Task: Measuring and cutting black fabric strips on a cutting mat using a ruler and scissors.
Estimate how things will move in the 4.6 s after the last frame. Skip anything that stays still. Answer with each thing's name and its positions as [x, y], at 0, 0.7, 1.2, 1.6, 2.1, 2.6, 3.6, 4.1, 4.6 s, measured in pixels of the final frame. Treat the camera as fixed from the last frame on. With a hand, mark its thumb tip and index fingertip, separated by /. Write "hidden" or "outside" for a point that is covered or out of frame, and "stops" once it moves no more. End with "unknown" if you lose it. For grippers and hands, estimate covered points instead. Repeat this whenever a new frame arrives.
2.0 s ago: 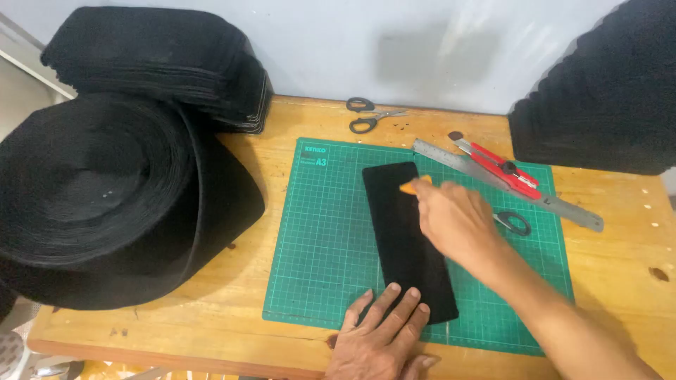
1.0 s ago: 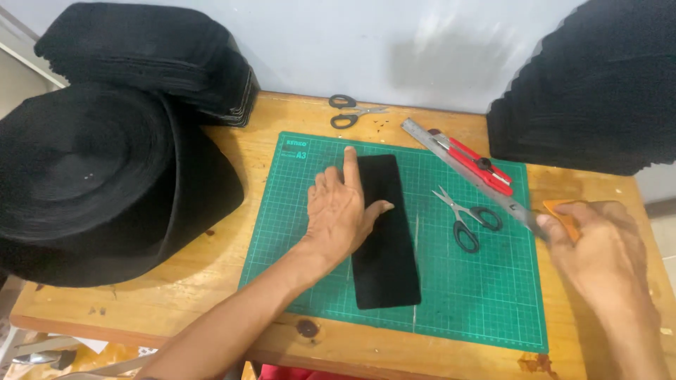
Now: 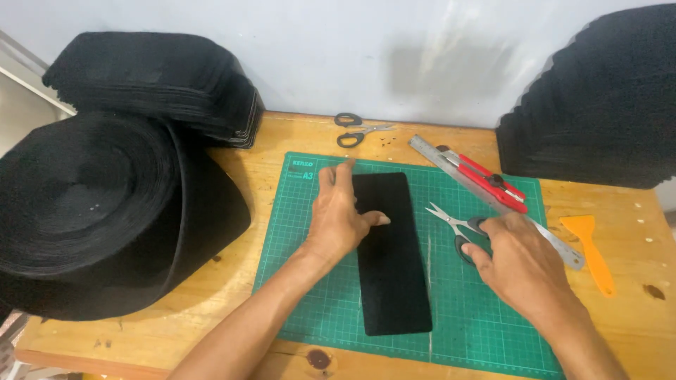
black fabric strip: [392, 251] [389, 253] [391, 253] [391, 254] [386, 248] [384, 248] [382, 246] [382, 248] [375, 243]
orange plastic scraper: [589, 249] [588, 250] [577, 258] [577, 258] [574, 241] [586, 236] hidden hidden [581, 212]
black-handled scissors: [359, 130] [338, 130] stops
steel ruler: [491, 199] [493, 202] [491, 210] [485, 209] [490, 217] stops
left hand: [387, 221]/[354, 160] [356, 161]/[331, 153] [387, 224]/[361, 185] [386, 221]/[369, 189] [378, 218]/[358, 175] [378, 220]/[351, 171] [373, 220]/[349, 171] [374, 222]/[349, 170] [373, 210]/[335, 158]
right hand: [465, 248]/[480, 229] [583, 244]/[595, 230] [600, 236]/[582, 245] [557, 216]/[580, 246] [578, 236]/[588, 219] [574, 229]/[583, 230] [382, 142]/[389, 150] [402, 127]/[401, 131] [598, 220]/[591, 208]

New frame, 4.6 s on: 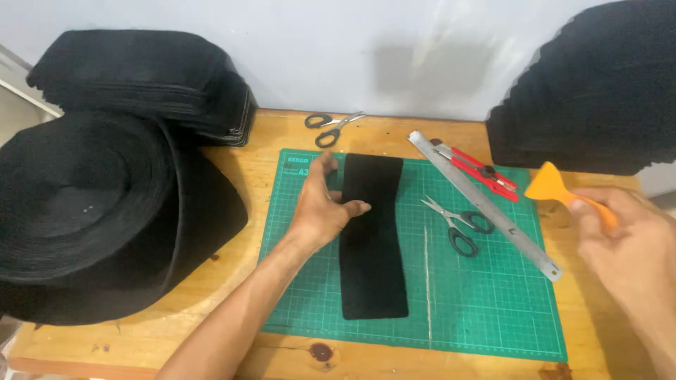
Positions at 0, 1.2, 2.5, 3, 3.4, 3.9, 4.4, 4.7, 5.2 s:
black fabric strip: [371, 236] [359, 233] [355, 242] [329, 216] [339, 206] [350, 210] [358, 217] [361, 223] [370, 226]
orange plastic scraper: [568, 196] [585, 261] stops
black-handled scissors: [454, 222] [434, 209] [426, 195] [429, 215] [430, 219] [429, 225] [434, 225] [435, 224] [442, 221]
left hand: [368, 203]/[328, 153] [369, 185]/[363, 165] [387, 201]/[373, 193] [366, 178]/[347, 153] [385, 173]/[368, 146] [390, 180]/[375, 155] [398, 189]/[383, 167] [404, 198]/[389, 175] [410, 180]/[400, 183]
right hand: [583, 204]/[576, 193] [444, 234]/[456, 207] [405, 216]/[423, 199] [429, 233]/[423, 245] [430, 235]/[427, 253] [422, 240]/[427, 252] [428, 243]/[431, 253] [423, 240]/[432, 255] [435, 240]/[435, 248]

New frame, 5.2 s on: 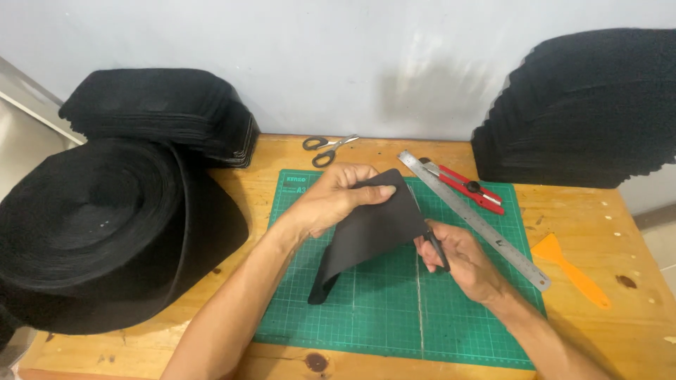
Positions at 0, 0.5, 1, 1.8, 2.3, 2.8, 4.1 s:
black fabric strip: [359, 234] [357, 238] [356, 239] [355, 242] [355, 245] [358, 246] [404, 229]
left hand: [394, 192]/[386, 195] [392, 195]/[385, 203] [389, 192]/[381, 203] [386, 193]/[380, 203] [387, 198]/[380, 207] [391, 202]/[386, 208] [390, 177]/[364, 175]
right hand: [421, 247]/[423, 257] [416, 246]/[426, 262] [418, 249]/[424, 261] [415, 250]/[424, 261] [417, 249]/[426, 262] [418, 241]/[425, 259] [431, 235]/[429, 245]

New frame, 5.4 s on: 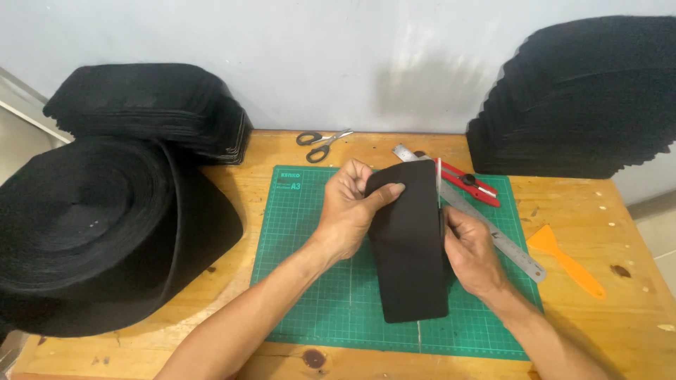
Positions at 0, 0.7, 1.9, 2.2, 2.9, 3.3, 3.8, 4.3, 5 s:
black fabric strip: [409, 237] [397, 222] [399, 231] [400, 236] [399, 206] [369, 161] [379, 170] [381, 172] [397, 192]
black-handled scissors: [441, 211] [458, 206] [433, 215] [432, 220] [439, 212] [456, 207] [431, 226] [431, 229] [438, 223]
left hand: [399, 187]/[373, 184] [409, 188]/[385, 168] [414, 195]/[396, 174] [413, 199]/[396, 175] [416, 196]/[397, 175] [384, 163]/[372, 153] [395, 173]/[383, 161] [391, 171]/[381, 161] [408, 192]/[400, 182]
right hand: [432, 218]/[429, 234] [450, 218]/[430, 233] [424, 231]/[425, 251] [422, 232]/[422, 249] [419, 234]/[437, 220] [445, 219]/[434, 224] [424, 235]/[424, 243] [426, 236]/[425, 245] [425, 226]/[427, 243]

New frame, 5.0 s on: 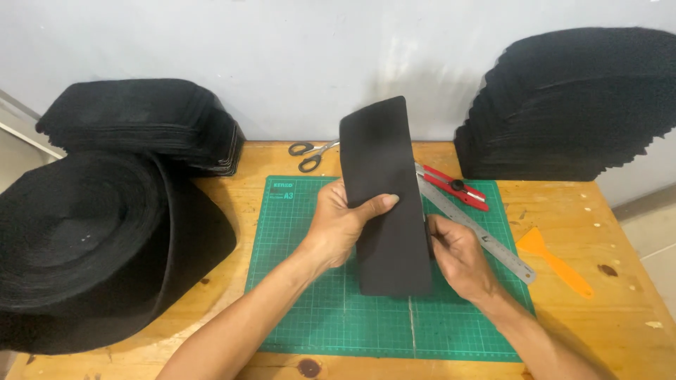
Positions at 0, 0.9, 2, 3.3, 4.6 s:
black fabric strip: [387, 197] [397, 211] [335, 139] [344, 149] [363, 171]
black-handled scissors: [428, 227] [434, 220] [423, 227] [418, 230] [432, 213]
left hand: [397, 197]/[388, 187] [409, 210]/[401, 200] [370, 173]/[352, 153] [378, 187]/[365, 165] [388, 196]/[376, 179]
right hand: [415, 230]/[417, 247] [421, 224]/[422, 243] [417, 242]/[417, 254] [411, 249]/[417, 259] [426, 219]/[421, 241]

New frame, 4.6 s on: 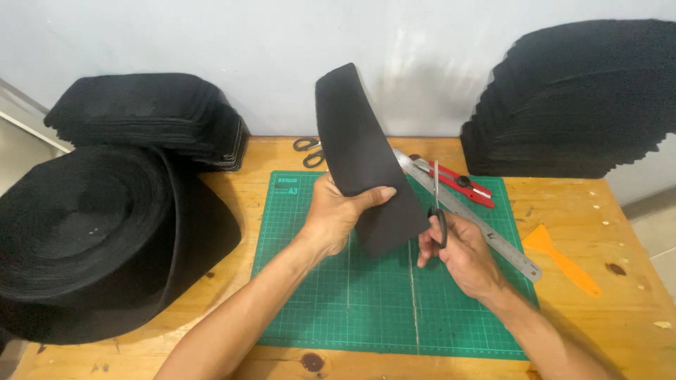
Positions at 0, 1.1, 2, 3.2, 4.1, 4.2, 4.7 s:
black fabric strip: [368, 167] [376, 229] [352, 233] [332, 227] [346, 253] [346, 254] [371, 257]
black-handled scissors: [437, 209] [435, 206] [441, 211] [413, 236] [417, 233] [417, 233] [443, 209]
left hand: [393, 192]/[381, 174] [406, 242]/[399, 232] [404, 221]/[386, 203] [370, 212]/[368, 196] [393, 247]/[395, 227] [395, 249]/[396, 228] [415, 224]/[410, 211]
right hand: [431, 216]/[425, 238] [424, 230]/[443, 202] [418, 235]/[438, 213] [407, 256]/[411, 260] [408, 248]/[415, 254] [410, 246]/[417, 254] [424, 226]/[432, 224]

